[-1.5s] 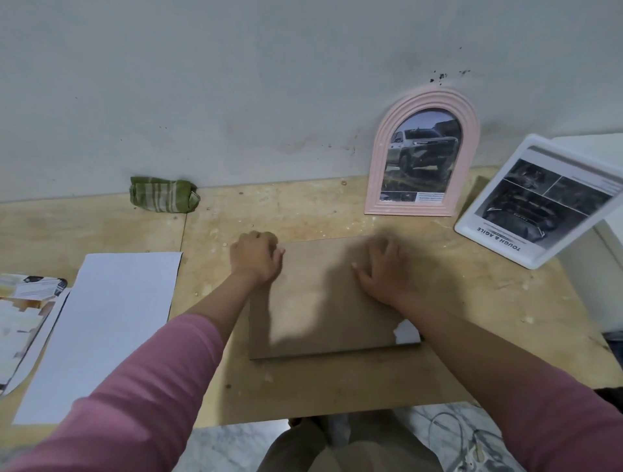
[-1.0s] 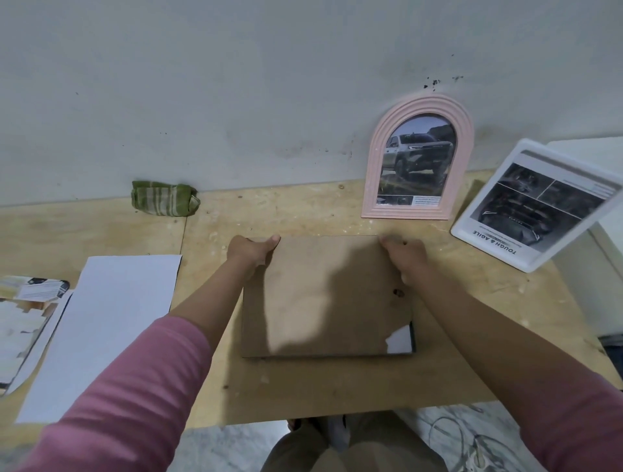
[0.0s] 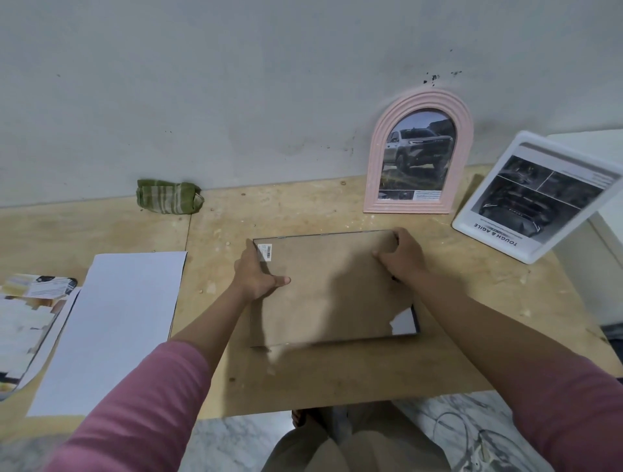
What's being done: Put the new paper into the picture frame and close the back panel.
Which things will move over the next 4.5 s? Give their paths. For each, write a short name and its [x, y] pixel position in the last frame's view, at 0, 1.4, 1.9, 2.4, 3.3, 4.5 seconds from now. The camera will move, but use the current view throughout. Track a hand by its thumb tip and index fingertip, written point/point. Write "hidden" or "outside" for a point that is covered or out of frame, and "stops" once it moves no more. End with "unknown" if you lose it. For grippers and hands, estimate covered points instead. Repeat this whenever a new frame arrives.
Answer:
left hand: [295, 279]/[257, 253] [271, 340]/[258, 268] [271, 337]/[256, 275] [270, 332]/[261, 287] [310, 325]/[320, 291] [314, 283]/[298, 279]
right hand: [375, 252]/[391, 232] [293, 338]/[322, 281] [291, 338]/[293, 281] [281, 331]/[277, 286] [346, 328]/[371, 268] [391, 254]/[398, 257]

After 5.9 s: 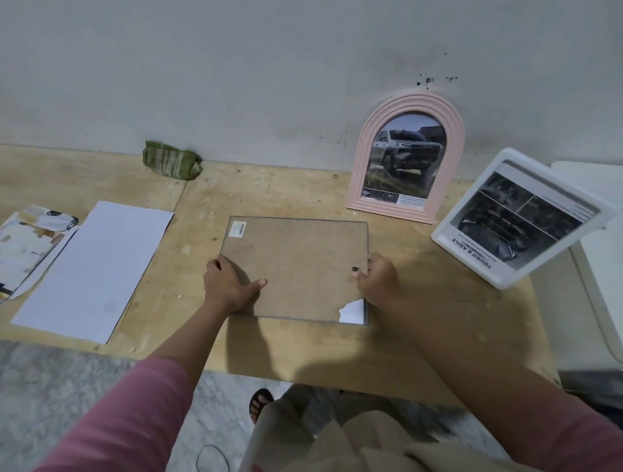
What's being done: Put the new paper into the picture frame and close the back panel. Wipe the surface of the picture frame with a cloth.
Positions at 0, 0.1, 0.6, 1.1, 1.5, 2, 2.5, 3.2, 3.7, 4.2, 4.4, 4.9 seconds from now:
gray rectangular picture frame: [296, 269] [296, 269] [296, 269] [296, 269] [292, 270] [289, 265] [318, 250] [317, 197] [175, 209] [94, 235] [104, 233] [114, 237]
green striped cloth: [171, 161] [171, 161] [171, 161] [171, 161] [171, 161] [171, 161] [171, 161] [171, 161] [172, 159] [173, 158] [177, 163] [195, 176]
left hand: [265, 279]/[215, 256] [266, 280]/[224, 256] [266, 281]/[272, 251] [254, 278]/[247, 255] [231, 270]/[223, 265] [225, 240]/[216, 250] [265, 154]/[290, 196] [218, 204]/[247, 214] [64, 216]/[96, 227] outside/[6, 259] outside/[22, 251] [15, 242]/[38, 254]
right hand: [357, 275]/[363, 271] [364, 278]/[364, 272] [304, 275]/[315, 252] [313, 277]/[325, 253] [345, 278]/[362, 267] [329, 275]/[347, 269] [281, 225]/[290, 223] [415, 181]/[392, 188] [274, 181]/[261, 193] [176, 157]/[169, 160] [173, 165]/[167, 162] [193, 176]/[192, 171]

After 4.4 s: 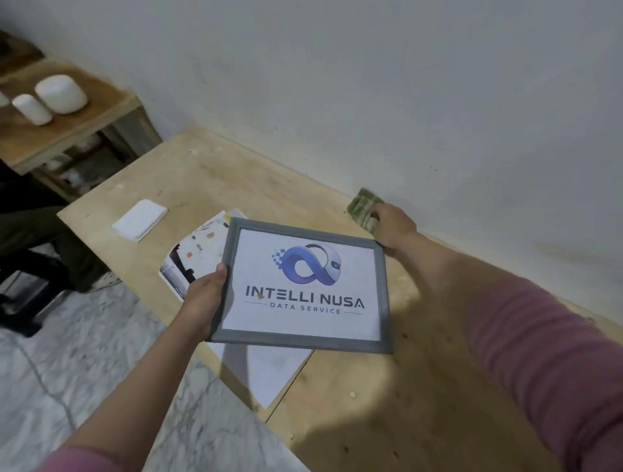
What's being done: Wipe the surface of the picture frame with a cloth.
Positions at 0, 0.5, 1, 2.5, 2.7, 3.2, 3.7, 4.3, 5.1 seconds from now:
gray rectangular picture frame: [304, 286] [307, 291] [379, 288] [425, 280] [409, 248] [428, 266] [391, 243] [392, 274] [402, 283]
green striped cloth: [366, 209] [379, 229] [414, 221] [368, 228] [339, 296] [348, 235] [370, 302] [379, 315] [487, 367]
left hand: [222, 262]/[236, 281] [232, 267]/[244, 284] [306, 244]/[313, 267] [333, 229]/[352, 244] [316, 217]/[332, 234] [331, 242]/[342, 242] [305, 231]/[310, 239] [301, 258]/[301, 264] [308, 233]/[299, 253]
right hand: [380, 226]/[372, 217] [395, 244]/[395, 237] [422, 257]/[422, 227] [377, 282]/[349, 232] [372, 338]/[327, 307] [369, 285]/[336, 239] [384, 339]/[367, 334] [399, 359]/[371, 332] [518, 426]/[496, 366]

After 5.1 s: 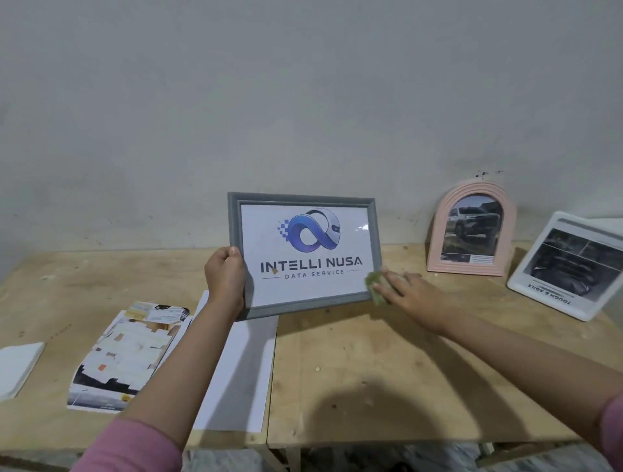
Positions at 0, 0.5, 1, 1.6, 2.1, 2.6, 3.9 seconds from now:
gray rectangular picture frame: [307, 254] [356, 274] [350, 262] [365, 285] [347, 273] [348, 270] [347, 255]
green striped cloth: [376, 288] [341, 218] [389, 240] [334, 221] [378, 225] [375, 224] [394, 250]
left hand: [234, 253]/[237, 264] [291, 248]/[297, 261] [277, 249]/[282, 263] [289, 260]/[288, 275] [267, 264]/[267, 275] [273, 251]/[277, 266] [282, 246]/[288, 260]
right hand: [402, 302]/[375, 277] [360, 240]/[345, 205] [404, 248]/[393, 233] [362, 241]/[333, 218] [394, 243]/[383, 229] [394, 248]/[379, 218] [410, 276]/[401, 241]

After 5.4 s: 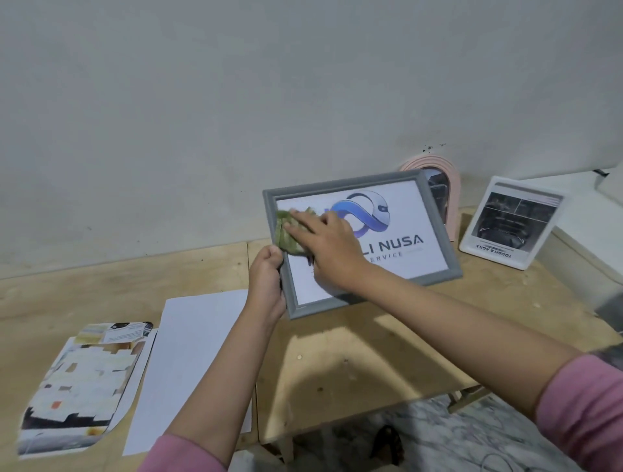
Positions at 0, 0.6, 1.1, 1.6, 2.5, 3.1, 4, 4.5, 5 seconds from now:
gray rectangular picture frame: [358, 240] [316, 240] [309, 231] [318, 237] [319, 248] [326, 231] [303, 225] [292, 227] [326, 249]
green striped cloth: [290, 232] [305, 293] [289, 297] [322, 265] [373, 237] [367, 232] [314, 271] [329, 246] [276, 189]
left hand: [281, 250]/[286, 254] [261, 271]/[257, 266] [264, 274]/[255, 272] [266, 273]/[261, 272] [249, 257]/[251, 269] [261, 237]/[270, 249] [248, 241]/[256, 250] [228, 246]/[237, 256] [254, 249]/[258, 263]
right hand: [322, 261]/[291, 228] [327, 291]/[316, 294] [302, 293]/[301, 299] [323, 283]/[320, 290] [390, 262]/[381, 226] [370, 254]/[375, 222] [334, 299]/[316, 262] [346, 252]/[330, 226] [298, 223]/[278, 178]

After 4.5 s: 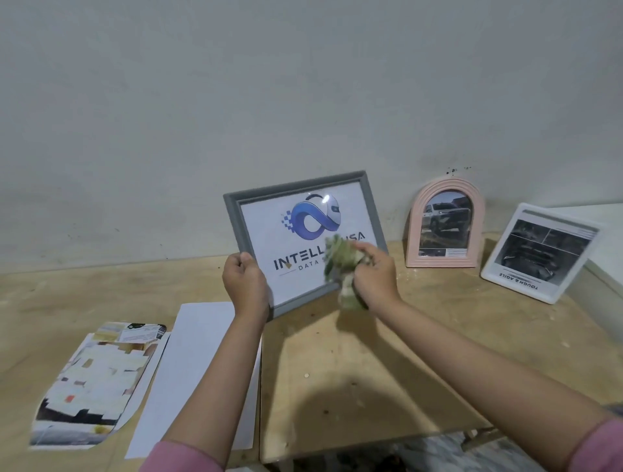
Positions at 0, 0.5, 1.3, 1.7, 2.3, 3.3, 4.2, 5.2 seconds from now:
gray rectangular picture frame: [308, 242] [340, 267] [321, 262] [312, 260] [270, 237] [184, 331] [214, 324] [327, 234]
green striped cloth: [344, 265] [294, 204] [333, 222] [363, 216] [355, 289] [255, 258] [222, 256] [222, 256]
left hand: [244, 258]/[251, 268] [269, 262]/[272, 276] [240, 261]/[241, 276] [230, 261]/[230, 274] [192, 255]/[192, 267] [78, 356]/[80, 369] [121, 362]/[120, 364] [260, 239]/[267, 238]
right hand: [361, 271]/[346, 243] [314, 238]/[297, 194] [358, 241]/[342, 217] [379, 231]/[370, 204] [376, 287]/[358, 280] [259, 253]/[258, 248] [260, 237]/[260, 249] [392, 216]/[388, 218]

